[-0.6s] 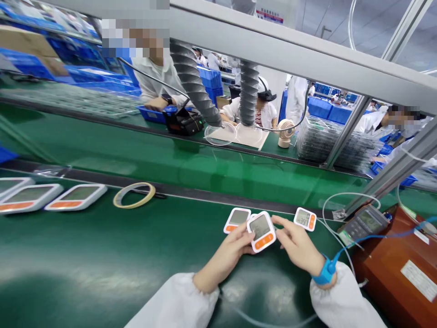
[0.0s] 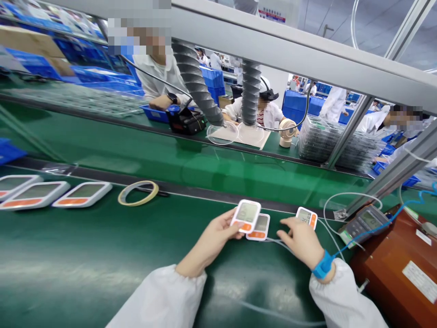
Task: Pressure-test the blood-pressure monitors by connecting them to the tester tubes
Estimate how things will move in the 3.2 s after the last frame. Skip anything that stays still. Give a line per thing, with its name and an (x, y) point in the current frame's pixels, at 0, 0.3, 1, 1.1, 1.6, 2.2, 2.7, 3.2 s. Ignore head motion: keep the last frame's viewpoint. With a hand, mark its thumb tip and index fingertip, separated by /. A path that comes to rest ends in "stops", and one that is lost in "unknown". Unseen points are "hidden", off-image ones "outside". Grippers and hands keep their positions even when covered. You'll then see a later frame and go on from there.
white blood-pressure monitor with orange buttons: (240, 223) (240, 223) (240, 223) (240, 223) (240, 223) (240, 223) (240, 223) (251, 215)
white blood-pressure monitor with orange buttons: (246, 216) (220, 208) (224, 219) (224, 219) (224, 219) (224, 219) (224, 219) (233, 218)
white blood-pressure monitor with orange buttons: (307, 218) (303, 218) (274, 249) (270, 246) (260, 255) (195, 206) (204, 212) (205, 217)
white blood-pressure monitor with orange buttons: (259, 227) (259, 227) (259, 227) (259, 227) (259, 227) (259, 227) (259, 227) (270, 216)
left hand: (249, 224)/(249, 209) (219, 210)/(216, 202) (274, 288)/(283, 251) (267, 265)/(280, 244) (257, 276)/(272, 248) (198, 208)/(196, 197) (231, 218)/(222, 200) (242, 233)/(231, 207)
right hand: (281, 232)/(279, 223) (301, 227)/(306, 207) (277, 241)/(279, 233) (283, 237)/(280, 234) (278, 253)/(276, 256) (279, 252)/(276, 237) (266, 247)/(265, 226) (258, 224)/(248, 212)

